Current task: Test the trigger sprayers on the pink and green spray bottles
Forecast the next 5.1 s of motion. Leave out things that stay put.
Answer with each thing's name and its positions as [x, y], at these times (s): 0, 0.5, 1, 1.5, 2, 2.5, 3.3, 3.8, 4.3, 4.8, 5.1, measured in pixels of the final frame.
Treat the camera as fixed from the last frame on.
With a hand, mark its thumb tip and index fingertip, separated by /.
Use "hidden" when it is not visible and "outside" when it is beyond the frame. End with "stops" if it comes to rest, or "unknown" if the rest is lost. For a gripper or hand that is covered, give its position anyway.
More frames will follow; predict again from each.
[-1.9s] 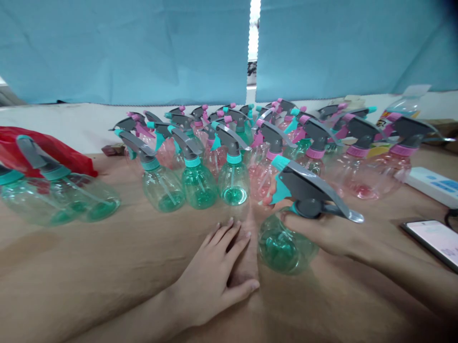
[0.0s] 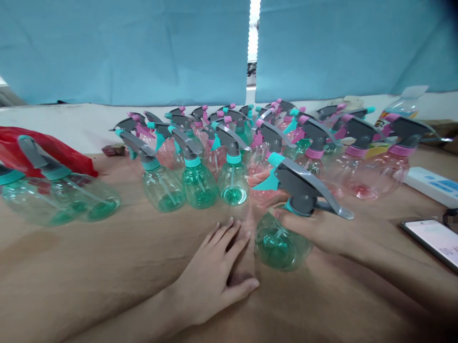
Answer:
green spray bottle: [288, 225] [291, 228] [283, 230] [208, 252] [93, 264] [113, 205] [121, 192] [119, 186] stops
green spray bottle: [160, 180] [160, 180] [160, 180] [160, 180] [160, 180] [160, 180] [158, 189] [158, 234] [241, 262] [287, 249] [296, 238]
left hand: [257, 285]/[251, 235] [256, 282]/[251, 235] [252, 273]/[250, 230] [212, 298]/[200, 241] [118, 286]/[94, 246] [119, 222]/[99, 203] [133, 210]/[102, 179] [163, 270]/[142, 219] [253, 320]/[230, 239] [303, 315]/[275, 225] [267, 297]/[260, 226]
right hand: [277, 211]/[272, 216] [283, 216]/[278, 216] [271, 214]/[263, 214] [179, 234]/[163, 213] outside/[30, 228] [122, 165]/[147, 146] [135, 161]/[157, 159] [114, 207]/[151, 214] [215, 289]/[215, 223] [268, 228]/[262, 215] [280, 203]/[269, 200]

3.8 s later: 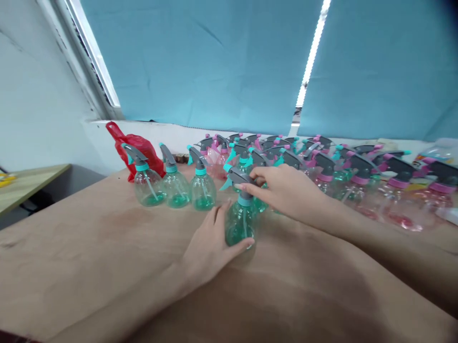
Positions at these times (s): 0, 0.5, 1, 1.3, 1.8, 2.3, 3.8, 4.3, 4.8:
green spray bottle: [242, 215] [312, 244] [348, 242] [358, 233] [369, 235] [360, 229] stops
left hand: [251, 239]/[234, 202] [332, 282]/[307, 223] [370, 293]/[336, 222] [328, 284]/[315, 227] [322, 280]/[313, 235] [323, 279]/[316, 235] unknown
right hand: [243, 185]/[259, 194] [321, 238]/[306, 205] [351, 209]/[340, 204] [350, 200]/[338, 199] [361, 205]/[362, 211] [347, 199]/[330, 195] [346, 204]/[342, 198] [355, 200]/[351, 212] unknown

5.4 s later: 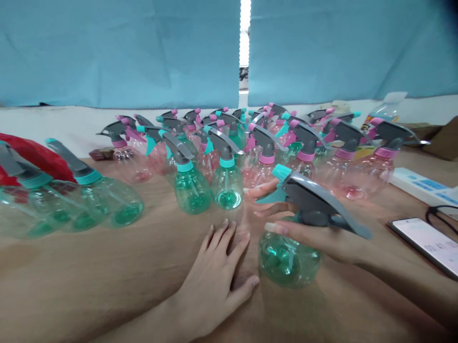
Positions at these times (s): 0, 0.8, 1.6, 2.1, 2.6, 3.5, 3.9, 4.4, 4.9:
right hand: [267, 227]/[256, 205] [268, 223]/[267, 215] [267, 222]/[262, 199] [273, 218]/[274, 217] [274, 223]/[270, 226] [265, 219]/[252, 187] [265, 218]/[254, 195] [263, 219]/[255, 202] [266, 215]/[273, 215]

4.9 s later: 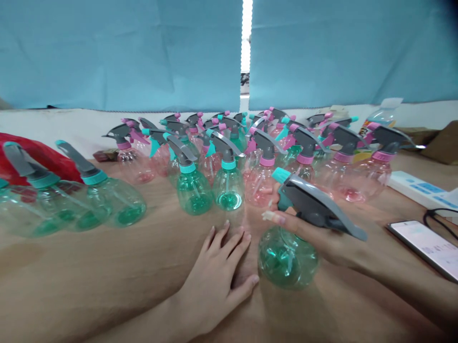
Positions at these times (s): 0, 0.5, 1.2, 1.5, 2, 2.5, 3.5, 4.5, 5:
green spray bottle: [292, 241] [292, 241] [292, 242] [291, 241] [292, 242] [292, 242] [296, 247] [193, 245] [151, 244]
right hand: [266, 215]/[272, 215] [263, 220]/[251, 197] [267, 223]/[279, 232] [268, 222]/[262, 198] [269, 222]/[265, 199] [265, 229]/[254, 203] [286, 229]/[280, 222] unknown

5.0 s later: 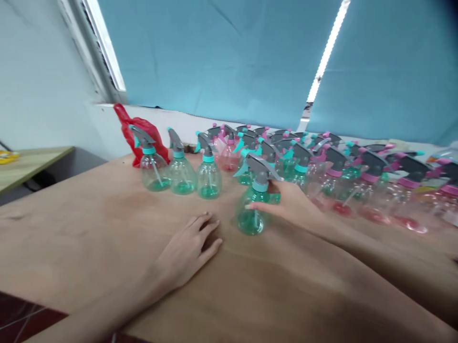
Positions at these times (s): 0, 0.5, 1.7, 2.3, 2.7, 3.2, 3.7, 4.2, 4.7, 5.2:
green spray bottle: [254, 201] [235, 181] [236, 169] stops
green spray bottle: [271, 171] [271, 171] [271, 171] [266, 179] [301, 212] [364, 225] [383, 216] [380, 209] stops
left hand: [221, 239]/[220, 223] [212, 234]/[213, 220] [229, 221]/[230, 213] [252, 218]/[252, 209] [302, 241]/[286, 203] [363, 264]/[339, 212] [339, 263]/[326, 215] [319, 256]/[313, 222] [321, 256]/[313, 225] [323, 255]/[315, 226]
right hand: [250, 205]/[257, 192] [226, 180]/[238, 169] [263, 184]/[267, 186] [260, 179]/[272, 172] [303, 215]/[311, 208] [362, 194]/[359, 195] [360, 187]/[359, 185] [363, 188]/[355, 187] [363, 190]/[362, 194] [360, 192]/[345, 178]

